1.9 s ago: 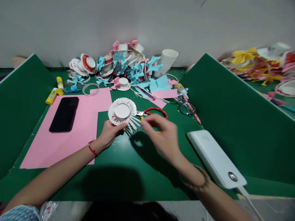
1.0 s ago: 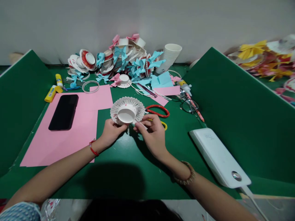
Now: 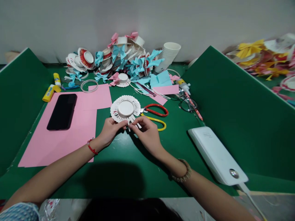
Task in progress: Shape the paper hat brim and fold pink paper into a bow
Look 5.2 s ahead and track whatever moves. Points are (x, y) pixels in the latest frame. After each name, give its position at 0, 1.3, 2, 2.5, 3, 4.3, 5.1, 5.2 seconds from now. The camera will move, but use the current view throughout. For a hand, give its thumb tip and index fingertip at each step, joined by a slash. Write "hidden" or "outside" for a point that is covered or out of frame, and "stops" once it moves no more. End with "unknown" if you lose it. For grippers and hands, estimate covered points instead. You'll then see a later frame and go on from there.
left hand: (129, 122)/(125, 126) (128, 121)/(124, 126) (130, 124)/(126, 129) (131, 127)/(129, 125) (130, 126)/(129, 121) (130, 124)/(124, 126) (130, 126)/(127, 123) (130, 126)/(128, 121)
right hand: (130, 124)/(134, 126) (131, 126)/(127, 126) (134, 122)/(135, 125) (133, 122)/(136, 125) (133, 123)/(138, 122) (129, 129)/(132, 126) stops

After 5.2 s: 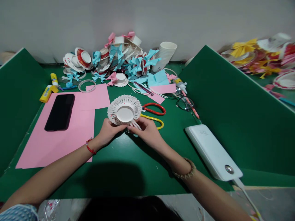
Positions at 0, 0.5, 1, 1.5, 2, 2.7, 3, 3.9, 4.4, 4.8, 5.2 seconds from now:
left hand: (129, 125)/(127, 120) (128, 123)/(124, 120) (127, 122)/(124, 125) (126, 121)/(123, 124) (126, 120)/(123, 125) (126, 121)/(121, 127) (126, 121)/(121, 128) (127, 125)/(127, 123) (129, 127)/(126, 125) (128, 125)/(124, 127) (128, 126)/(125, 124)
right hand: (128, 127)/(130, 126) (133, 121)/(136, 122) (129, 125)/(130, 126) (131, 127)/(127, 126) (132, 126)/(127, 125) (131, 126)/(127, 126) (132, 125)/(127, 126) (133, 124)/(132, 126) (131, 122)/(135, 122) (131, 123)/(136, 120) (131, 122)/(138, 115)

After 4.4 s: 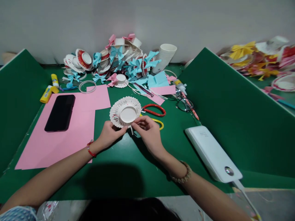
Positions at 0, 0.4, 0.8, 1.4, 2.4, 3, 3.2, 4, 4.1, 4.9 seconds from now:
left hand: (129, 128)/(127, 126) (128, 126)/(124, 128) (128, 127)/(125, 125) (128, 125)/(124, 125) (128, 123)/(123, 126) (126, 122)/(121, 127) (126, 121)/(120, 127) (126, 121)/(122, 126) (126, 122)/(121, 127) (127, 126)/(125, 124)
right hand: (132, 123)/(135, 123) (132, 124)/(137, 122) (131, 123)/(139, 116) (128, 127)/(137, 116) (128, 126)/(131, 126) (129, 126)/(129, 127) (129, 128)/(127, 128) (130, 126)/(127, 130) (130, 126)/(127, 129) (133, 124)/(133, 125)

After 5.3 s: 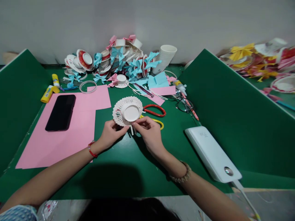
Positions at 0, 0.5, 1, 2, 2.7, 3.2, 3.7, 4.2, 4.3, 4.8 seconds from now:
white paper cup hat: (128, 112) (125, 111) (125, 112) (124, 109) (124, 110) (121, 108) (121, 108) (124, 112) stops
left hand: (129, 128)/(127, 126) (127, 125)/(122, 128) (126, 124)/(124, 122) (127, 123)/(121, 126) (127, 122)/(122, 124) (124, 120)/(119, 124) (125, 121)/(122, 122) (126, 125)/(125, 123) (126, 126)/(125, 123) (129, 127)/(127, 125)
right hand: (132, 124)/(136, 124) (128, 125)/(139, 116) (132, 123)/(141, 114) (127, 125)/(136, 120) (126, 126)/(135, 120) (129, 128)/(126, 131) (128, 127)/(129, 130) (134, 122)/(133, 123) stops

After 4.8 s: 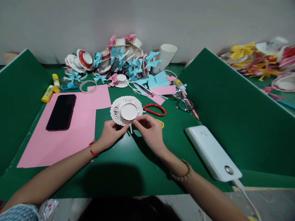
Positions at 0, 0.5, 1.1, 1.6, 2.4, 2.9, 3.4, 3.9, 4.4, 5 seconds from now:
right hand: (133, 121)/(135, 123) (131, 123)/(134, 121) (131, 124)/(136, 121) (132, 123)/(138, 121) (129, 125)/(136, 124) (131, 128)/(127, 129) (130, 126)/(128, 127) (134, 123)/(132, 123) (132, 123)/(132, 125) (131, 123)/(133, 124)

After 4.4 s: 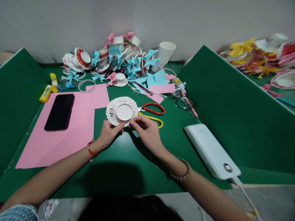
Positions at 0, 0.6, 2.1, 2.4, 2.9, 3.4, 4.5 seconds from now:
left hand: (126, 124)/(123, 129) (127, 125)/(126, 120) (125, 121)/(124, 110) (123, 116)/(121, 105) (127, 115)/(121, 106) (126, 116)/(120, 109) (128, 118)/(122, 110)
right hand: (130, 122)/(131, 124) (130, 122)/(132, 124) (134, 119)/(135, 119) (135, 120)/(135, 122) (137, 119)/(138, 121) (136, 118)/(137, 121) (140, 115)/(141, 116)

